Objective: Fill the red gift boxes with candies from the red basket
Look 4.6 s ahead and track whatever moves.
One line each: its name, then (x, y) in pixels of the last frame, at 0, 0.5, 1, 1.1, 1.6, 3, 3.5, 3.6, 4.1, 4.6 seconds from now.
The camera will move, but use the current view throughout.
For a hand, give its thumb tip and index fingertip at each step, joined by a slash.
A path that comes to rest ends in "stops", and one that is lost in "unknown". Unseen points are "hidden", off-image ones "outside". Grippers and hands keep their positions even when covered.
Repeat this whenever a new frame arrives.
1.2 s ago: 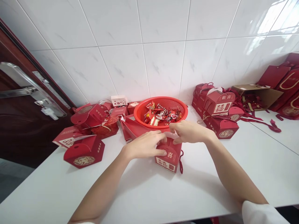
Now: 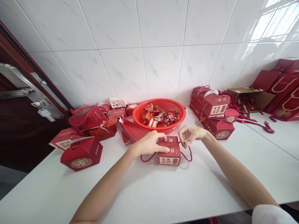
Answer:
red gift box with double-happiness label: (169, 151) (168, 147) (177, 147) (177, 146) (255, 115) hidden (239, 127) stops
tall red gift box with oval window: (132, 130) (132, 130) (132, 130) (132, 130) (132, 130) (136, 134) (131, 139) (126, 142) (148, 141) (168, 144)
left hand: (170, 150)/(166, 143) (170, 140)/(170, 130) (175, 142)/(178, 128) (176, 143)/(179, 128) (162, 129)/(164, 121) (123, 118)/(124, 118) (123, 120)/(122, 118) (123, 118)/(122, 116) (140, 118)/(140, 117) (162, 130)/(164, 128)
right hand: (187, 147)/(183, 143) (176, 132)/(176, 130) (172, 132)/(178, 135) (173, 131)/(178, 135) outside unknown

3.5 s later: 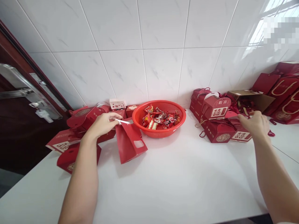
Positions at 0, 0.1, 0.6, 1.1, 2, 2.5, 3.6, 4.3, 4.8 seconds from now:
tall red gift box with oval window: (130, 141) (125, 144) (148, 144) (168, 147) (167, 150) stops
handful of wrapped candies: hidden hidden hidden hidden hidden (171, 113) (176, 107) stops
left hand: (122, 122)/(122, 120) (122, 120)/(122, 118) (140, 120)/(140, 119) (162, 132)/(164, 131) (162, 133)/(167, 129) (163, 122)/(166, 118) (172, 128)/(174, 122) (169, 123)/(171, 118) (170, 117)/(171, 119)

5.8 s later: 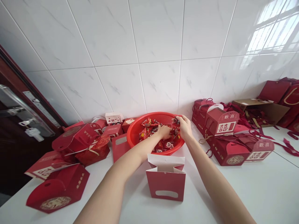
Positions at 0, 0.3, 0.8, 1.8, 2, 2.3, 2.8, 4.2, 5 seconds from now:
handful of wrapped candies: (176, 123) (175, 122) (173, 120) (174, 120) (174, 121) (174, 121) (173, 120) (165, 160) hidden
left hand: (170, 137)/(172, 134) (173, 129)/(172, 127) (173, 120)/(173, 117) (164, 122)/(164, 122) (165, 124)/(165, 122) (164, 125)/(163, 122) (165, 119)/(165, 115) (162, 168)/(164, 154) (163, 170)/(166, 153)
right hand: (176, 116)/(176, 118) (175, 117)/(176, 119) (172, 117)/(171, 117) (174, 115)/(174, 117) (174, 115)/(174, 117) (174, 115)/(174, 117) (173, 115)/(174, 117) (164, 150)/(164, 153) (164, 156)/(160, 158)

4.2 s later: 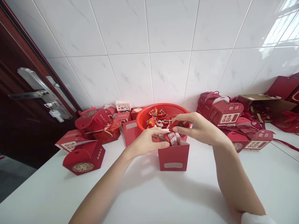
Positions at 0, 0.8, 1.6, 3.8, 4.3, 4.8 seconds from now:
tall red gift box with oval window: (173, 154) (173, 154) (173, 149) hidden (261, 134) (261, 134)
red gift box with gold medallion and cord handles: (93, 120) (93, 120) (93, 120) (93, 120) (116, 127) (169, 154)
handful of wrapped candies: (174, 136) hidden (173, 158) hidden hidden hidden
left hand: (170, 145)/(171, 135) (170, 146)/(173, 134) (165, 135)/(168, 130) (92, 125)/(81, 113) (110, 111)/(108, 111) (169, 137)/(169, 134)
right hand: (174, 128)/(172, 132) (172, 133)/(169, 136) (178, 132)/(185, 135) unknown

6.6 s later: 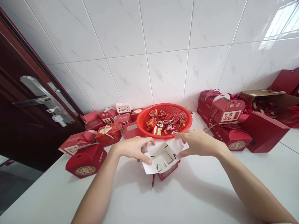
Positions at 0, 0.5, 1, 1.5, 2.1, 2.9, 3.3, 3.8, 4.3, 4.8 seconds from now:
handful of wrapped candies: hidden hidden hidden hidden hidden (181, 115) (179, 114) (174, 113) (178, 109) (181, 107)
left hand: (151, 166)/(154, 147) (168, 139)/(170, 136) (167, 138)/(172, 126) (166, 127)/(170, 126) (167, 125)/(170, 123) (165, 116)/(170, 111) (172, 111)/(171, 111) (176, 107)/(175, 112) (163, 115)/(165, 115) (171, 125)/(175, 118)
right hand: (178, 157)/(177, 145) (172, 115)/(172, 116) (173, 113)/(173, 113) (172, 113)/(173, 113) (175, 111)/(176, 110) (179, 109)/(180, 107) (176, 111)/(176, 108) (169, 116)/(169, 110) (174, 110)/(174, 108) (179, 104)/(179, 106)

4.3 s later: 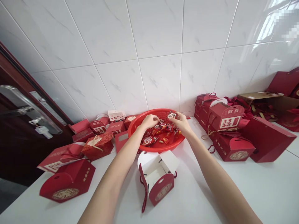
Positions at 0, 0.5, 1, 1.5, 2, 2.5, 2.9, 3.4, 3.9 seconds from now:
handful of wrapped candies: (172, 117) (176, 114) (181, 113) (179, 117) (173, 121) (153, 165) (152, 183) stops
red and gold snack packet: hidden hidden hidden hidden (158, 127) (143, 138) (142, 140) (151, 152) (155, 142)
left hand: (159, 122)/(161, 122) (167, 133)/(171, 125) (175, 131)/(179, 124) (178, 125)/(176, 122) (160, 121)/(163, 118) (143, 134)/(141, 120) (143, 135)/(138, 127) (156, 147)/(159, 138) (149, 146)/(146, 134)
right hand: (168, 118)/(169, 115) (173, 111)/(174, 113) (181, 111)/(184, 112) (179, 109)/(181, 111) (166, 115)/(168, 119) (151, 155)/(167, 158) (150, 157)/(159, 160) (152, 142)/(156, 138) (159, 135)/(164, 132)

